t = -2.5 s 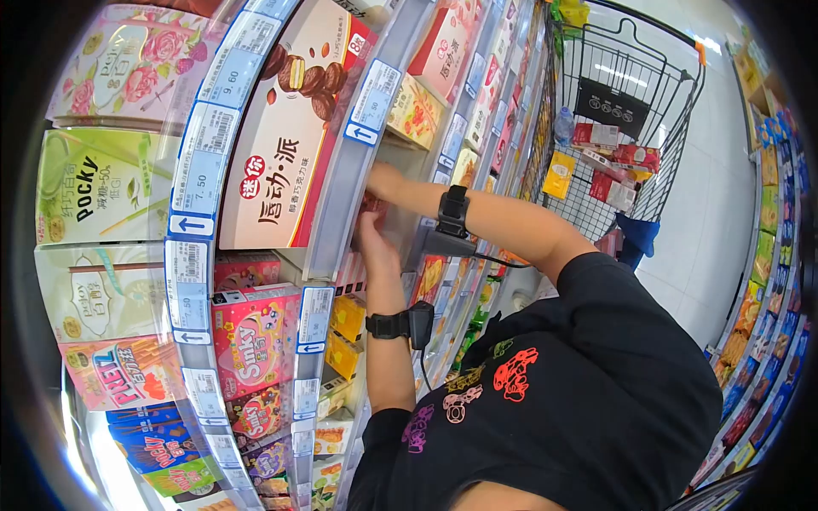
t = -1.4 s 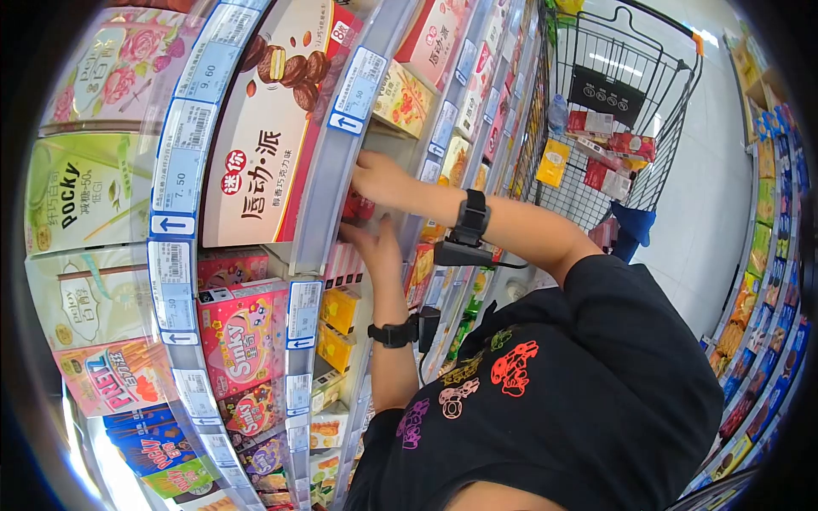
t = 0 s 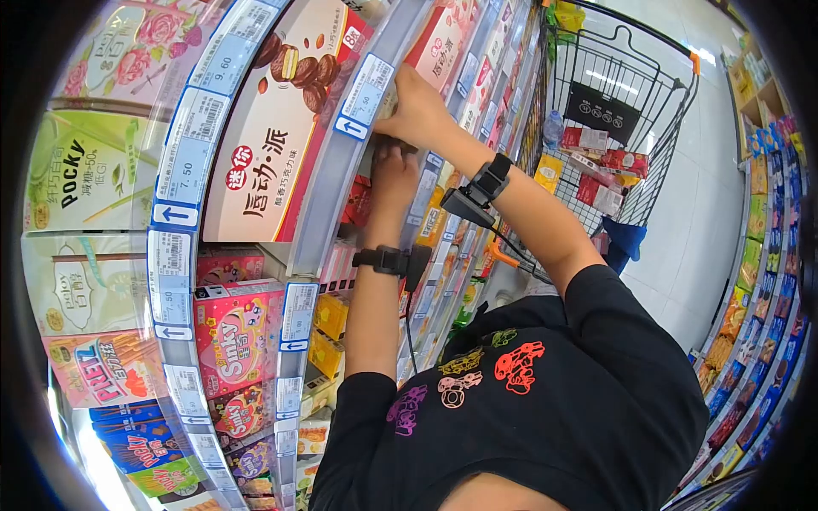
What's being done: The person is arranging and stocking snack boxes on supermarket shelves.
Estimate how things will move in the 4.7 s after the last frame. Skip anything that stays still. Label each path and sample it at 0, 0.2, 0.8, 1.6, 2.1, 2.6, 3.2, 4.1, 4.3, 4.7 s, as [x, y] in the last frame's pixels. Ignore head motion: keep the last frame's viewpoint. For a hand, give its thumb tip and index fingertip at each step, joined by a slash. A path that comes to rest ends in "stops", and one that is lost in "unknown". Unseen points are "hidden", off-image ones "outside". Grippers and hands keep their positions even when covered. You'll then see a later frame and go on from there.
left hand: [410, 152]/[396, 136] [408, 155]/[393, 138] [415, 227]/[400, 205] [426, 247]/[407, 220] [427, 243]/[404, 217] [429, 250]/[405, 223] [454, 342]/[417, 321] [643, 358]/[638, 336] [677, 296]/[668, 275] [675, 186]/[661, 171]
right hand: [371, 122]/[390, 76] [370, 123]/[386, 78] [424, 146]/[423, 117] [438, 196]/[426, 179] [435, 199]/[419, 189] [436, 209]/[417, 197] [457, 294]/[440, 282] [648, 336]/[647, 317] [688, 297]/[686, 279] [700, 185]/[694, 169]

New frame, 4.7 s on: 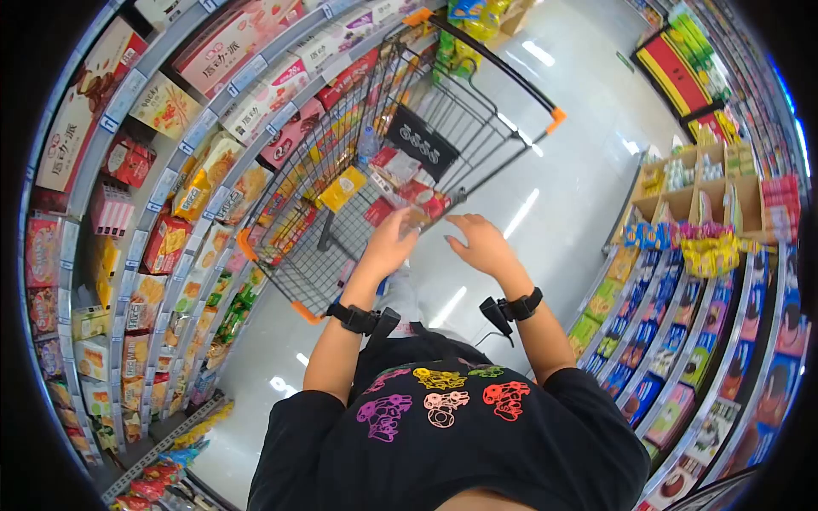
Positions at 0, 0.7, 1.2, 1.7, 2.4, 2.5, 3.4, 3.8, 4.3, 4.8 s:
red Pejoy biscuit box: [426, 199] [421, 196] [414, 198] [381, 207] [385, 237] [381, 239] [346, 335] [300, 349] [297, 393] [289, 359]
left hand: [414, 233]/[407, 212] [405, 184]/[416, 196] [412, 193]/[414, 201] [390, 221]/[375, 230] [381, 256]/[372, 262] [376, 255]/[367, 260] [320, 386]/[299, 375] [299, 434]/[220, 448] [262, 451]/[262, 375] [251, 396]/[254, 352]
right hand: [451, 241]/[452, 222] [418, 179]/[423, 190] [416, 190]/[418, 195] [454, 222]/[443, 215] [474, 223]/[466, 215] [475, 218]/[468, 211] [414, 316]/[345, 300] [366, 370]/[344, 359] [359, 418]/[348, 432] [323, 392]/[298, 396]

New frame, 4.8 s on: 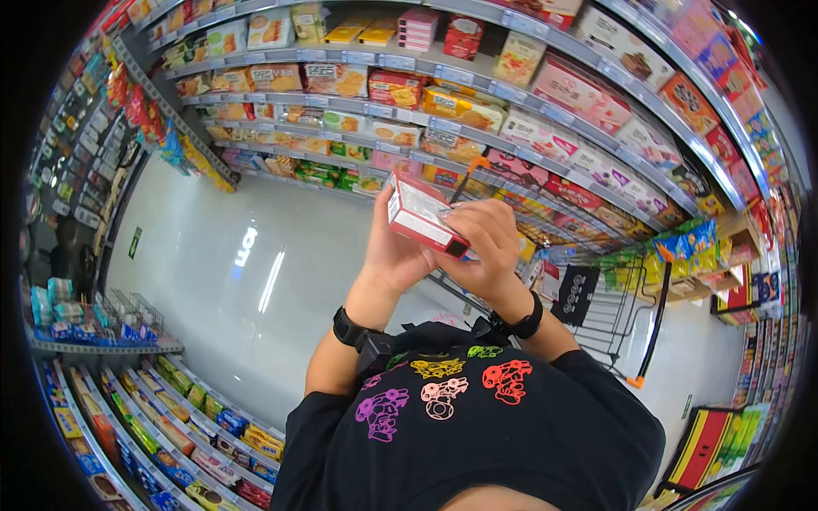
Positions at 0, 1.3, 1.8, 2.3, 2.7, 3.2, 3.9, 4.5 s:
red Pejoy biscuit box: [424, 215] [466, 60] [464, 38] [457, 46] [454, 38] [455, 39] [457, 47] [461, 46]
left hand: [383, 185]/[435, 181] [451, 84]/[446, 56] [446, 65]/[440, 29] [442, 66]/[439, 34] [444, 42]/[444, 17] [448, 41]/[447, 17] [450, 49]/[450, 25] [452, 50]/[450, 26]
right hand: [435, 245]/[449, 220] [471, 88]/[487, 79] [457, 57]/[480, 47] [451, 59]/[471, 52] [468, 37]/[478, 36] [476, 31]/[479, 35] [477, 41]/[481, 46] [461, 55]/[483, 43]

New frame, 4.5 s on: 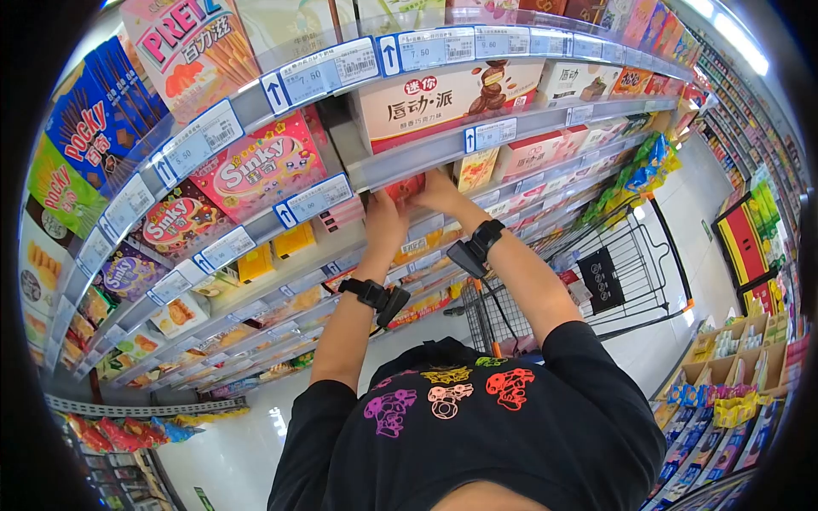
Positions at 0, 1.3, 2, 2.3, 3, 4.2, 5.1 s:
right hand: [410, 199]/[416, 161] [404, 202]/[413, 170] [407, 196]/[399, 175] [409, 198]/[399, 179] [414, 206]/[415, 166] stops

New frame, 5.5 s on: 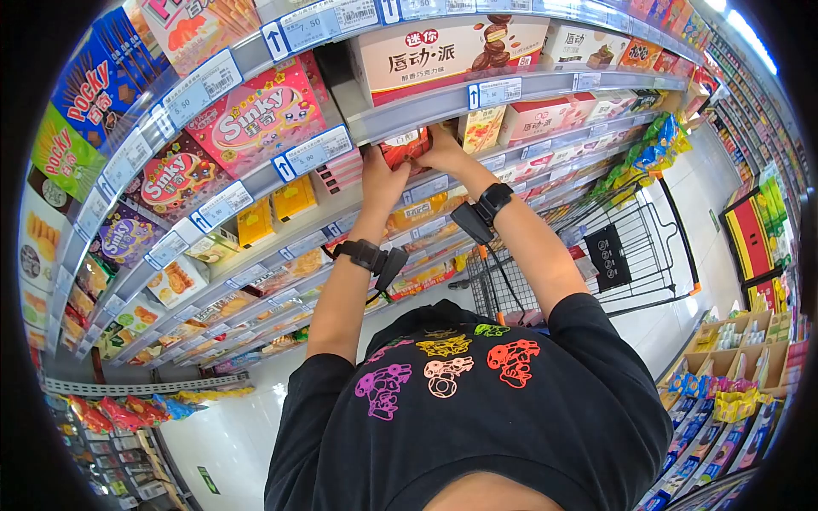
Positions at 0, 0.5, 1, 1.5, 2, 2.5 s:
left hand: [406, 162]/[383, 143] [404, 167]/[383, 142] [399, 171]/[376, 139] [404, 171]/[374, 138] [405, 171]/[372, 139] [421, 199]/[402, 162]
right hand: [415, 160]/[419, 122] [422, 160]/[422, 134] [422, 159]/[425, 124] [415, 164]/[425, 122] [415, 165]/[425, 124] [443, 182]/[466, 139]

